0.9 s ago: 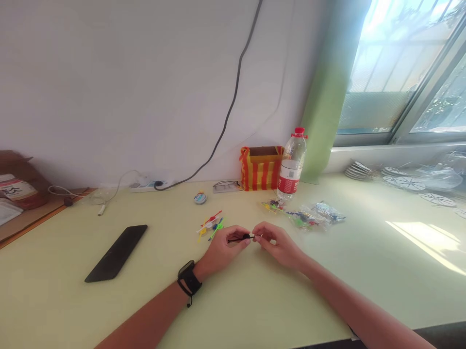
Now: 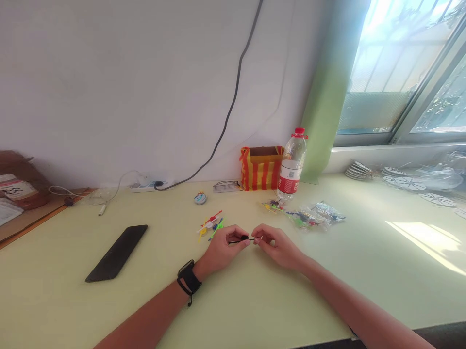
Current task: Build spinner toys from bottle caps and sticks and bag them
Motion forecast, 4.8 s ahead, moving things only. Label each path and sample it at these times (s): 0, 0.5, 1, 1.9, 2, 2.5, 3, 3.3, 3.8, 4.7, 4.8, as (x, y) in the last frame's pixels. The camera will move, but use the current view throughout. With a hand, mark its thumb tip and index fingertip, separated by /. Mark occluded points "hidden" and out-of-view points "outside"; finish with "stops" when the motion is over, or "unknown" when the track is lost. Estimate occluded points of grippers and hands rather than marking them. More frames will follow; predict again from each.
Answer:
black spinner arrow: (245, 238) (248, 239) (249, 238) (248, 235) (248, 234) (245, 233) (241, 230) (244, 237) (239, 230) (247, 235) (247, 235)
red spinner arrow: (213, 218) (213, 218) (213, 218) (213, 218) (213, 218) (213, 218) (213, 218) (213, 218) (223, 216) (233, 216) (233, 216)
green spinner arrow: (219, 227) (219, 227) (219, 227) (219, 227) (219, 227) (219, 227) (219, 227) (219, 227) (228, 226) (239, 233) (239, 233)
left hand: (251, 243)/(250, 240) (252, 243)/(250, 243) (250, 238)/(248, 235) (249, 236)/(245, 232) (249, 236)/(246, 233) (245, 231)/(243, 228) (235, 222)/(241, 227) (247, 239)/(245, 236) (238, 230)/(233, 220) (220, 208)/(222, 206) (223, 206)/(226, 207)
right hand: (258, 241)/(254, 241) (257, 239)/(255, 239) (259, 237)/(253, 234) (254, 242)/(268, 254) (254, 242)/(266, 254) (257, 236)/(255, 240) (258, 235)/(260, 242) (258, 237)/(261, 245) (258, 237)/(263, 247) (259, 232)/(255, 241) (259, 232)/(256, 243)

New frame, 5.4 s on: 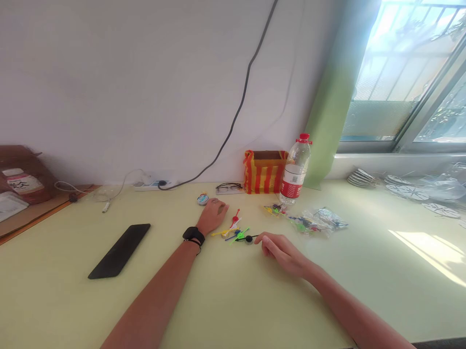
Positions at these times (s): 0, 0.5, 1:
empty clear plastic bag: hidden (222, 206) (241, 212)
left hand: (228, 206)/(228, 207) (222, 196)/(222, 199) (242, 190)/(227, 201)
right hand: (263, 237)/(260, 253) (267, 231)/(260, 245) (252, 201)/(252, 180)

